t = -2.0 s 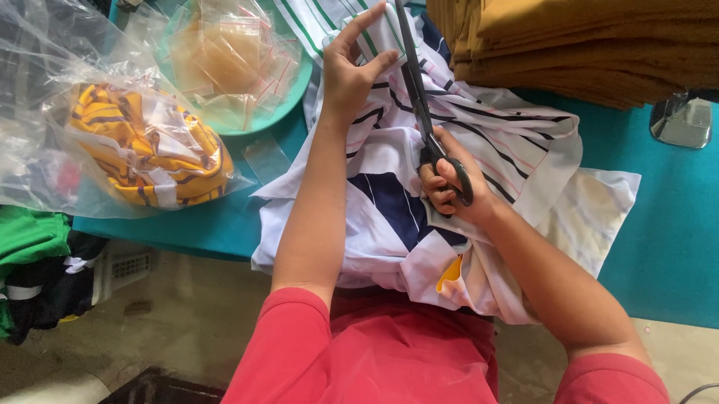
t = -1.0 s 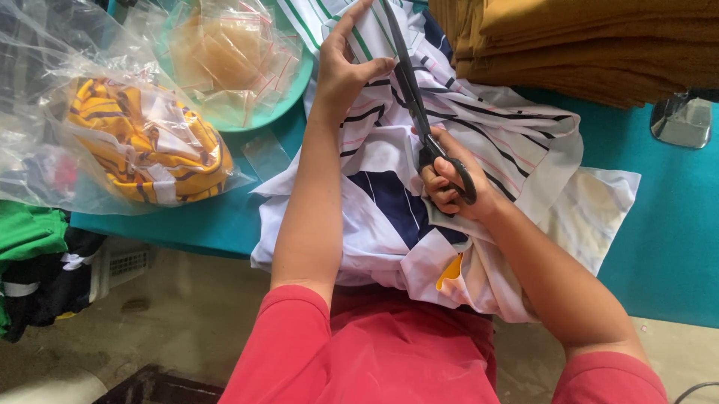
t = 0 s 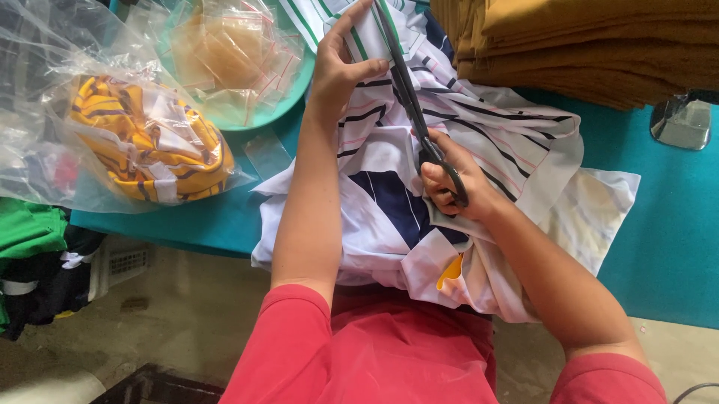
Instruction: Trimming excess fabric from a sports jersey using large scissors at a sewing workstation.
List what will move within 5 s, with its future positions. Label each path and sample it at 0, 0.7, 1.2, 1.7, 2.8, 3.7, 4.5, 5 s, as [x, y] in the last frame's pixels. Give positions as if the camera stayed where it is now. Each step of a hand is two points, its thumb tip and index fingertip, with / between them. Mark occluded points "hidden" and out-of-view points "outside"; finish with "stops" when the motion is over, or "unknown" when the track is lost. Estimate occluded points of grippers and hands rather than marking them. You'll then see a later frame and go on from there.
large black scissors: [415, 110] [411, 109] [416, 109] [416, 110] [411, 111] [414, 109] [434, 140] [512, 150]
white fabric with green stripes: [354, 28] [356, 27] [359, 32] [361, 34] [363, 34] [362, 28] [363, 25] [371, 5]
left hand: [388, 66]/[370, 4] [372, 43]/outside [392, 66]/[372, 2] [397, 69]/[375, 3] [376, 44]/[367, 5] [391, 69]/[371, 5] [348, 32]/[341, 1] [389, 39]/outside
right hand: [421, 168]/[414, 133] [421, 171]/[414, 133] [429, 169]/[415, 135] [427, 166]/[416, 136] [419, 173]/[412, 135] [428, 169]/[417, 134] [457, 208]/[450, 138] [544, 221]/[540, 162]

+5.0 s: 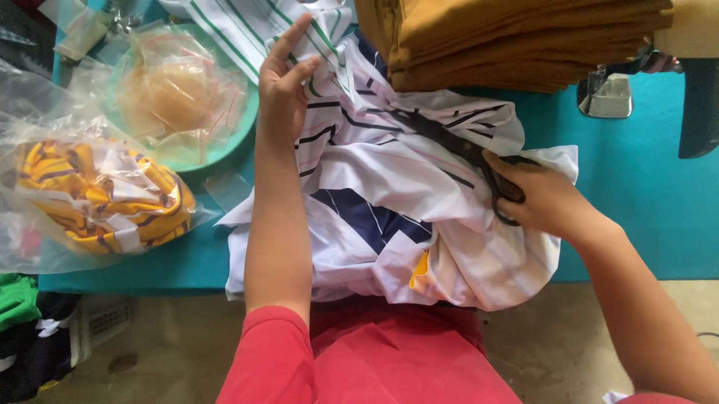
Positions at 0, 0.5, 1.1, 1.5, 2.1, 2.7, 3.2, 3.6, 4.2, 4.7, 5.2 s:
large black scissors: [455, 144] [459, 152] [459, 152] [459, 152] [457, 151] [473, 149] [566, 146] [550, 178] [395, 145] [380, 148] [386, 152]
white fabric with green stripes: [298, 34] [321, 36] [341, 98] [349, 40] [339, 92] [342, 90] [342, 90] [337, 86] [325, 86] [328, 79] [333, 77]
left hand: [320, 61]/[308, 16] [383, 41]/[378, 12] [351, 128]/[367, 118] [320, 65]/[359, 40] [383, 136]/[392, 116] [378, 129]/[389, 117] [374, 126]/[390, 116] [372, 133]/[391, 117] [370, 108]/[387, 125] [355, 104]/[373, 122] [359, 104]/[377, 119]
right hand: [498, 204]/[485, 150] [424, 158]/[451, 95] [440, 132]/[431, 129] [426, 51]/[415, 46] [454, 163]/[468, 149] [482, 166]/[487, 147] [570, 157]/[574, 139] [563, 198]/[559, 173] [403, 143]/[386, 135] [420, 169]/[412, 157] [421, 203]/[401, 163]

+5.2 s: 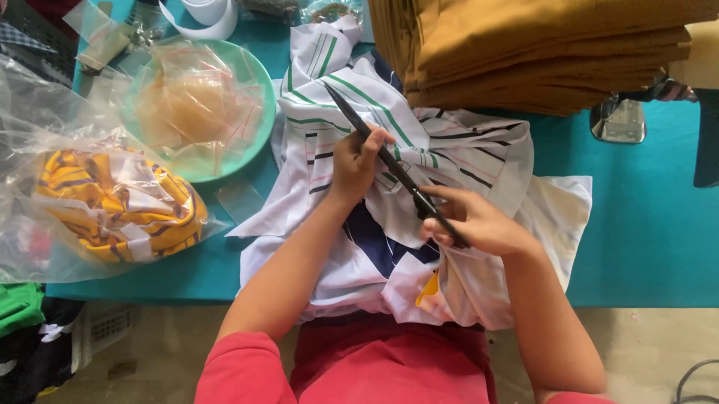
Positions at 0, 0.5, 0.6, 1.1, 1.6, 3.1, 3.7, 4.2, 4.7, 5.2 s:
large black scissors: [402, 174] [424, 163] [437, 155] [491, 114] [458, 232] [440, 176] [449, 240] [447, 265] [424, 252] [406, 219]
white fabric with green stripes: [351, 99] [340, 98] [342, 94] [348, 87] [340, 117] [348, 115] [346, 105] stops
left hand: [375, 125]/[392, 139] [370, 111]/[395, 126] [382, 106]/[401, 122] [403, 126]/[416, 106] [361, 172]/[373, 155] [374, 138]/[376, 101] [378, 142]/[369, 98] [382, 159]/[374, 101] [386, 168]/[381, 107] [393, 171]/[377, 99]
right hand: [434, 225]/[414, 184] [429, 225]/[442, 174] [438, 210]/[456, 162] [467, 177]/[503, 128] [461, 312]/[435, 257] [455, 253]/[431, 177] [503, 301]/[437, 257] [518, 330]/[440, 281] [482, 313]/[418, 271] [436, 286]/[400, 242]

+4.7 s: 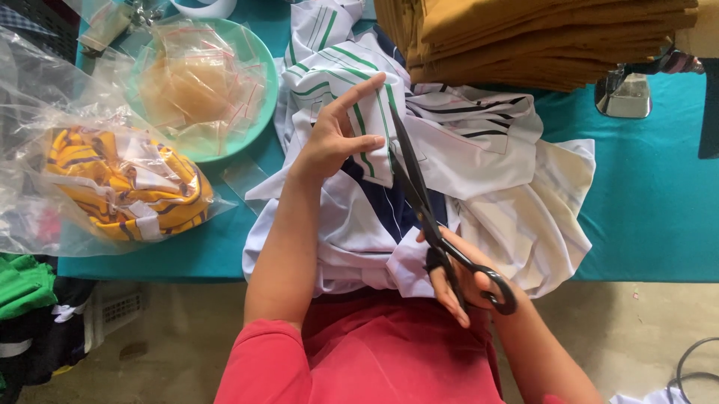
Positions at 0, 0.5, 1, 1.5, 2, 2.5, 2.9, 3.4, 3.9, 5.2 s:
large black scissors: [426, 219] [409, 190] [405, 183] [403, 180] [403, 179] [401, 179] [400, 180] [401, 179] [398, 177] [402, 183]
left hand: [387, 141]/[383, 80] [395, 145]/[379, 73] [396, 149]/[371, 71] [397, 154]/[371, 72] [396, 152]/[371, 71] [391, 137]/[368, 70] [379, 116]/[372, 73] [388, 139]/[371, 68] [386, 132]/[370, 66] [382, 122]/[372, 74]
right hand: [483, 280]/[420, 244] [437, 256]/[402, 217] [424, 247]/[395, 206] [416, 244]/[395, 202] [406, 239]/[395, 200] [397, 236]/[394, 196] [400, 242]/[392, 199] [408, 240]/[395, 199] [410, 238]/[393, 195] [415, 239]/[395, 200]

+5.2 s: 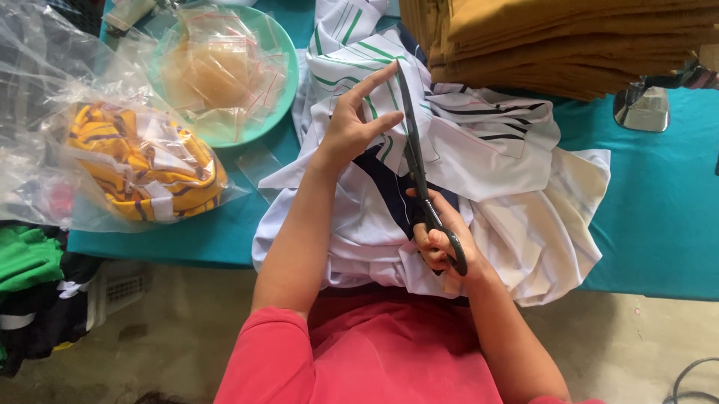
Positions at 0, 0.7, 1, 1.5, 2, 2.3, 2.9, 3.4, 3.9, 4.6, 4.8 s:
left hand: [404, 115]/[397, 66] [407, 129]/[390, 54] [407, 130]/[391, 55] [409, 134]/[394, 56] [406, 122]/[394, 59] [390, 101]/[387, 59] [394, 103]/[387, 59] [404, 123]/[382, 49] [410, 136]/[387, 53] [391, 99]/[387, 59] [397, 110]/[391, 62]
right hand: [430, 233]/[410, 194] [427, 239]/[409, 194] [422, 233]/[409, 194] [413, 233]/[407, 195] [409, 233]/[406, 193] [410, 238]/[404, 198] [415, 238]/[405, 200] [417, 235]/[406, 197] [411, 231]/[406, 193] [411, 236]/[408, 196] [411, 238]/[406, 198]

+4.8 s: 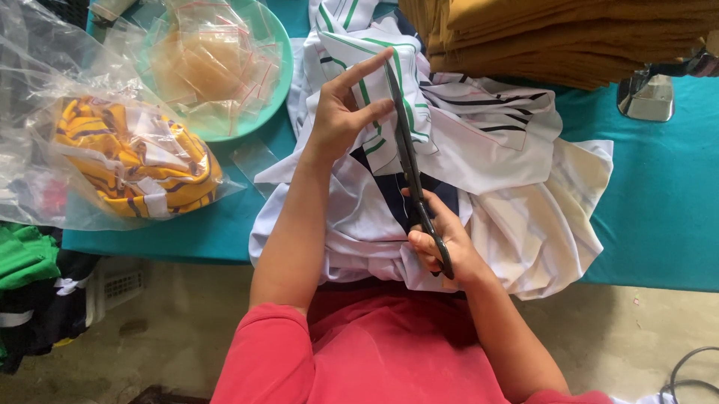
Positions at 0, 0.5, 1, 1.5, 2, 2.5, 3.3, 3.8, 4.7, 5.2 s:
large black scissors: [411, 171] [413, 168] [413, 172] [543, 161] [501, 151] [501, 158] [501, 158] [501, 158] [505, 165] [511, 168]
white fabric with green stripes: [371, 67] [370, 68] [376, 70] [369, 69] [376, 72] [391, 49] [363, 25] [384, 80] [400, 87] [406, 91]
left hand: [395, 103]/[389, 53] [402, 122]/[385, 46] [391, 102]/[383, 47] [372, 82]/[377, 57] [381, 94]/[384, 56] [414, 62]/[406, 11] [335, 85]/[358, 82] [351, 110]/[380, 106] [391, 114]/[404, 99] [390, 125]/[402, 91]
right hand: [410, 235]/[405, 193] [410, 230]/[404, 192] [408, 236]/[405, 193] [519, 217]/[547, 152] [528, 208]/[518, 155] [401, 114]/[406, 70] [518, 41]/[510, 44] [475, 140]/[479, 139] [507, 174]/[518, 167] [533, 208]/[546, 172]

